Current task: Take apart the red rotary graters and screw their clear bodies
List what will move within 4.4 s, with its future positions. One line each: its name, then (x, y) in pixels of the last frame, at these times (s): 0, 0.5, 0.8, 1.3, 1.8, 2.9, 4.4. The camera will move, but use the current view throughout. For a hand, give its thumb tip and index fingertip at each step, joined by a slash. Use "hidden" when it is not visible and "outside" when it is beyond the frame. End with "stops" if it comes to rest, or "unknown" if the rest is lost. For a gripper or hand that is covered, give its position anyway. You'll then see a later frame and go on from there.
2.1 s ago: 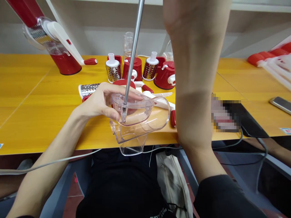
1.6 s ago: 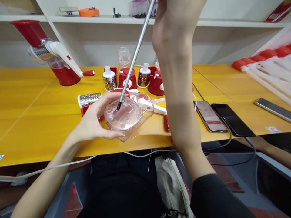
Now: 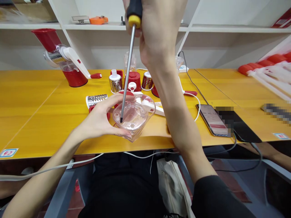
black and yellow screwdriver: (144, 27) (151, 23) (155, 24) (216, 55) (174, 119) (175, 122) (208, 124)
empty clear grater body: (134, 116) (138, 113) (141, 116) (141, 116) (134, 114) (142, 112) (142, 112)
red food pusher: (93, 109) (93, 109) (93, 109) (93, 109) (93, 109) (105, 109) (104, 109)
left hand: (134, 137)/(135, 100) (142, 131)/(144, 107) (145, 137)/(145, 103) (141, 134)/(135, 95) (131, 126)/(127, 96) (110, 118)/(103, 99) unknown

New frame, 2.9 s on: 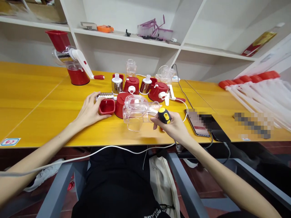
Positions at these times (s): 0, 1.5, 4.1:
black and yellow screwdriver: (166, 120) (190, 122) (169, 122)
clear grater body with drum and crank: (67, 58) hidden (58, 85)
red grater base: (79, 76) hidden (82, 109)
red food pusher: (59, 40) hidden (45, 62)
right hand: (150, 120)/(155, 122) (173, 113)/(179, 116) (154, 119)/(159, 122)

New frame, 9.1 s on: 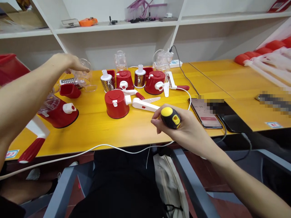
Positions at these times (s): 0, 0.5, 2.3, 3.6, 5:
black and yellow screwdriver: (171, 120) (170, 117) (160, 111) (154, 104) (147, 106)
red grater base: (117, 104) (117, 104) (84, 97) (75, 94) (75, 94)
white crank with red grip: (146, 106) (146, 106) (146, 106) (109, 118) (93, 95)
flat white plastic strip: (153, 100) (153, 100) (153, 100) (143, 103) (135, 104)
right hand: (149, 124)/(154, 120) (151, 121)/(157, 118) (155, 113)/(159, 111) (152, 106)/(153, 99) (141, 110)/(145, 107)

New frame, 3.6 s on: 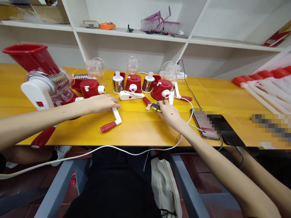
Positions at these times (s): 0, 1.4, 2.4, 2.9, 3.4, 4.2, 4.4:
black and yellow screwdriver: (159, 109) (154, 110) (105, 92) (118, 93) (135, 98) (89, 95) (141, 101)
white crank with red grip: (116, 116) (103, 93) (106, 95) stops
flat white plastic strip: (149, 107) (142, 107) (122, 101) (112, 98) stops
clear grater body with drum and crank: (52, 84) (52, 84) hidden hidden hidden (55, 105) (107, 104)
red grater base: (68, 100) (68, 100) hidden hidden hidden (88, 122) (114, 124)
red food pusher: (33, 59) (33, 59) hidden hidden hidden (33, 73) (104, 75)
left hand: (113, 105)/(114, 110) (103, 99)/(107, 98) unknown
right hand: (158, 111)/(158, 105) (148, 113)/(151, 111) (112, 94)/(111, 93) (120, 96)/(120, 92) (130, 101)/(130, 99) (80, 105)/(87, 102) (124, 109)/(132, 109)

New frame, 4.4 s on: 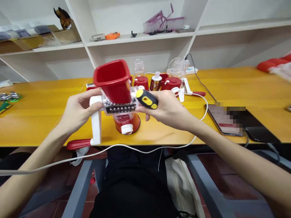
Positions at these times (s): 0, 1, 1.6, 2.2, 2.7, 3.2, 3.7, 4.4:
black and yellow screwdriver: (150, 101) (179, 110) (168, 111) stops
clear grater body with drum and crank: (119, 106) (146, 103) (143, 110) (143, 112) (142, 114) (143, 107) (145, 106) (133, 105)
red grater base: (127, 124) (142, 123) (140, 127) (138, 129) (136, 130) (137, 129) (140, 127) hidden
red food pusher: (114, 81) (151, 83) (146, 88) (145, 89) (143, 90) (196, 55) (170, 105) (160, 150)
left hand: (106, 102)/(105, 93) (140, 132)/(131, 118) (137, 133)/(136, 115) (144, 130)/(134, 112) (142, 129)/(135, 111) (142, 127)/(134, 114) (148, 124)/(132, 111) (145, 166)/(123, 131)
right hand: (134, 109)/(142, 109) (170, 105)/(170, 106) (160, 103)/(163, 98) (165, 79)/(160, 65) (135, 101)/(128, 67) (194, 51)/(199, 25) (161, 112)/(166, 96) (129, 178)/(129, 121)

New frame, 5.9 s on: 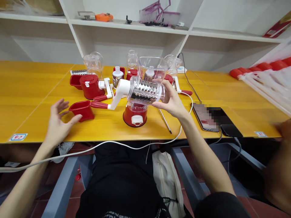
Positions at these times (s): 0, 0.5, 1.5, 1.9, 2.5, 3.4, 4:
clear grater body with drum and crank: (145, 91) (144, 88) (129, 88) (125, 90) (128, 92) (127, 91) (142, 86)
red grater base: (135, 115) (137, 114) (126, 113) (128, 117) (131, 118) (131, 119) (132, 116)
left hand: (83, 114)/(66, 100) (128, 101)/(124, 90) (127, 111)/(119, 96) (135, 114)/(119, 103) (139, 113)/(122, 103) (139, 114)/(125, 104) (141, 117)/(128, 99)
right hand: (152, 104)/(152, 83) (155, 100)/(151, 75) (133, 104)/(134, 78) (148, 99)/(144, 97) (141, 115)/(147, 107) (124, 108)/(139, 81) (150, 103)/(153, 75)

